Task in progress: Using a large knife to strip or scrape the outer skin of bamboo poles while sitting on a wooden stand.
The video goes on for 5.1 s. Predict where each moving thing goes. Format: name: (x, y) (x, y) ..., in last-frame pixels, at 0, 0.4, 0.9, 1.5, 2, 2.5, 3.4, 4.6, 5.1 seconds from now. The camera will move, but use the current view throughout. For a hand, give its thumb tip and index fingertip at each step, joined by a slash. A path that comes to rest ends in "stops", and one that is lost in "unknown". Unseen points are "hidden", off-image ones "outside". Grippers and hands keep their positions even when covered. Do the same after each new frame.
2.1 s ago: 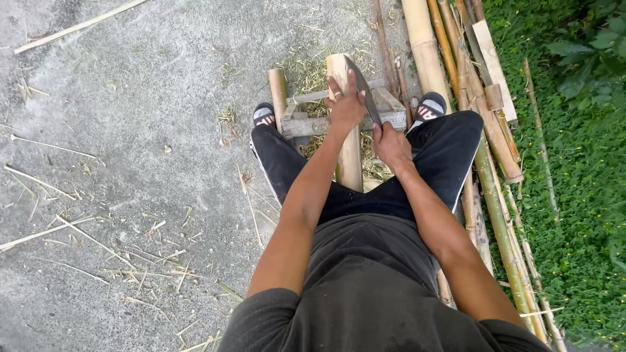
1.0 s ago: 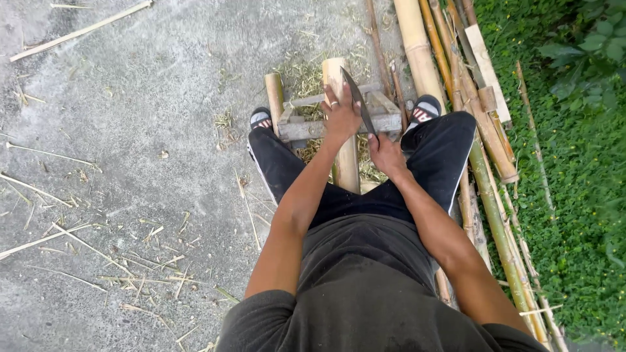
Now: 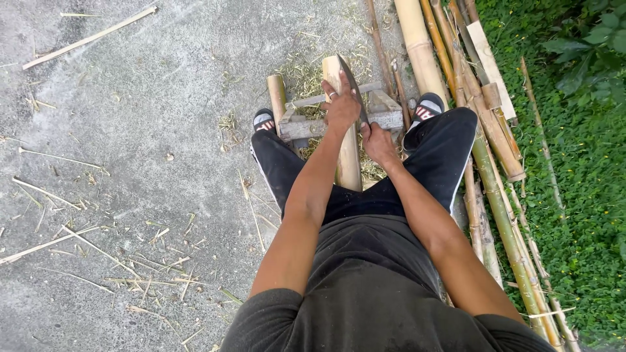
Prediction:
large knife: (359, 101) (365, 109) (362, 116) (362, 112) (360, 109) (364, 103) (361, 118) (362, 115) (362, 123)
left hand: (354, 93)/(342, 71) (354, 98)/(341, 79) (357, 104)/(349, 84) (357, 101)/(351, 80) (355, 95)/(349, 73) (354, 98)/(349, 76) (354, 104)/(348, 84) (357, 97)/(351, 79) (356, 108)/(352, 89)
right hand: (363, 124)/(369, 131) (369, 135)/(370, 147) (368, 139)/(369, 147) (367, 134)/(369, 144) (363, 131)/(364, 141) (363, 126)/(356, 135) (366, 139)/(370, 147) (363, 134)/(360, 149) (367, 142)/(362, 154)

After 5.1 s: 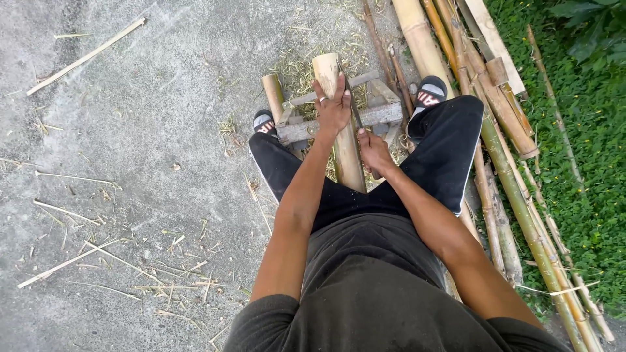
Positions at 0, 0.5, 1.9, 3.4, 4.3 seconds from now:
large knife: (354, 110) (354, 105) (430, 80) (333, 77) (340, 95)
thick pale scraped bamboo pole: (340, 124) (340, 124) (341, 126) (327, 124) (327, 124)
left hand: (348, 94)/(342, 74) (349, 89)/(342, 72) (368, 155)/(328, 146) (313, 85)/(294, 88) (315, 100)/(299, 105)
right hand: (361, 129)/(358, 141) (362, 129)/(358, 147) (439, 116)/(456, 106) (338, 80)/(360, 81) (349, 100)/(362, 87)

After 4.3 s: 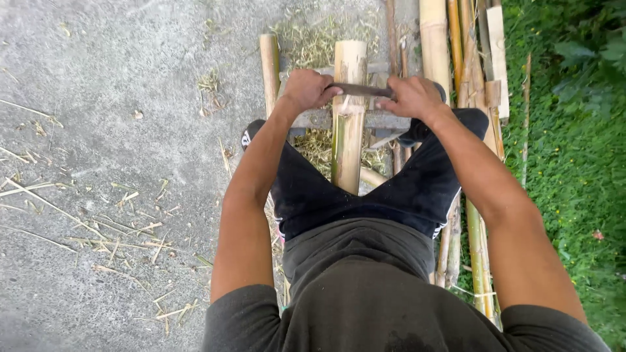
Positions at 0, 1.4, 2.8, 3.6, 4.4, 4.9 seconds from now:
large knife: (370, 91) (377, 97) (375, 107) (375, 96) (372, 123) (363, 139)
left hand: (343, 89)/(321, 89) (352, 92)/(335, 89) (348, 106)/(333, 104) (276, 179)/(269, 176) (234, 132)/(227, 127) (260, 132)/(246, 125)
right hand: (379, 100)/(393, 89) (406, 102)/(411, 96) (407, 112)/(405, 105) (407, 111)/(406, 95) (411, 114)/(406, 105) (398, 141)/(406, 128)

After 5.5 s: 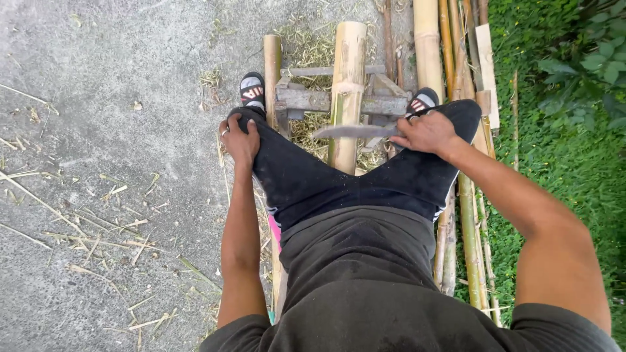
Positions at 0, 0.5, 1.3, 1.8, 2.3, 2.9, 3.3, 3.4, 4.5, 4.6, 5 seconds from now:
large knife: (366, 131) (367, 123) (379, 110) (377, 105) (364, 128) (368, 124) (365, 125) (369, 119) (396, 66) (369, 97) (364, 113)
right hand: (395, 131)/(413, 121) (397, 129)/(416, 123) (398, 120)/(420, 115) (403, 120)/(425, 116) (394, 130)/(412, 122) (394, 128)/(416, 121) (391, 130)/(412, 124) (392, 130)/(412, 124) (406, 101)/(426, 103) (400, 109)/(421, 107) (395, 127)/(416, 119)

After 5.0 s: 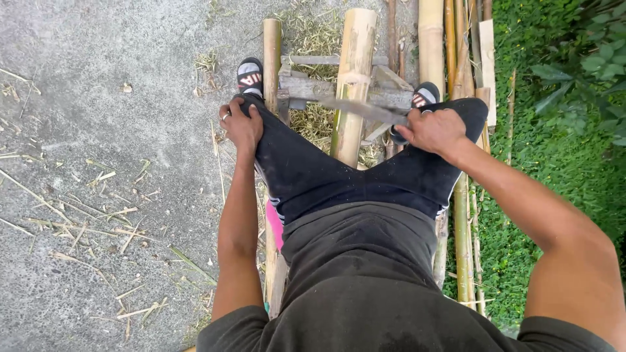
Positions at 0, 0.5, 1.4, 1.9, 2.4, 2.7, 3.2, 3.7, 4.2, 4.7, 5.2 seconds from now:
large knife: (370, 111) (373, 121) (369, 127) (371, 115) (378, 109) (375, 119) (375, 122) (395, 71) (389, 46) (386, 34) (384, 35)
left hand: (254, 110)/(241, 103) (253, 110)/(241, 103) (255, 112)/(242, 105) (255, 111)/(242, 103) (255, 112)/(243, 104) (255, 111)/(242, 104) (255, 111)/(242, 104) (255, 112)/(242, 105) (311, 85)/(306, 60) (357, 23)/(342, 25) (358, 29)/(337, 21)
right hand: (400, 127)/(421, 121) (401, 128)/(422, 123) (395, 131)/(415, 123) (399, 122)/(420, 117) (402, 122)/(428, 114) (403, 122)/(424, 113) (403, 130)/(428, 127) (407, 109)/(429, 106) (415, 73)/(411, 71) (409, 49)/(415, 40) (405, 49)/(413, 42)

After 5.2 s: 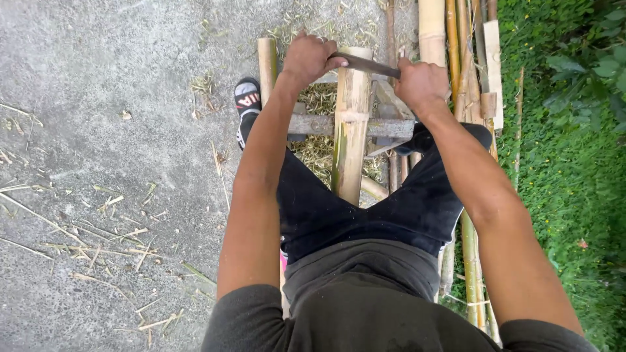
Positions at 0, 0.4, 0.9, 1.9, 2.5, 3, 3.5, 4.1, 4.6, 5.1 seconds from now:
large knife: (374, 67) (372, 92) (370, 89) (371, 77) (370, 54) (367, 104) (369, 67) (371, 56) (369, 66) (370, 87)
left hand: (347, 64)/(326, 55) (345, 94)/(325, 88) (344, 88)/(328, 83) (342, 79)/(323, 78) (338, 52)/(321, 45) (338, 99)/(323, 95) (342, 65)/(325, 64) (342, 52)/(326, 46) (343, 64)/(328, 51) (340, 71)/(325, 67)
right hand: (396, 80)/(405, 72) (399, 104)/(402, 97) (399, 102)/(401, 93) (398, 92)/(399, 87) (399, 63)/(400, 54) (398, 105)/(396, 102) (401, 71)/(400, 70) (403, 60)/(403, 58) (403, 72)/(402, 69) (402, 85)/(400, 82)

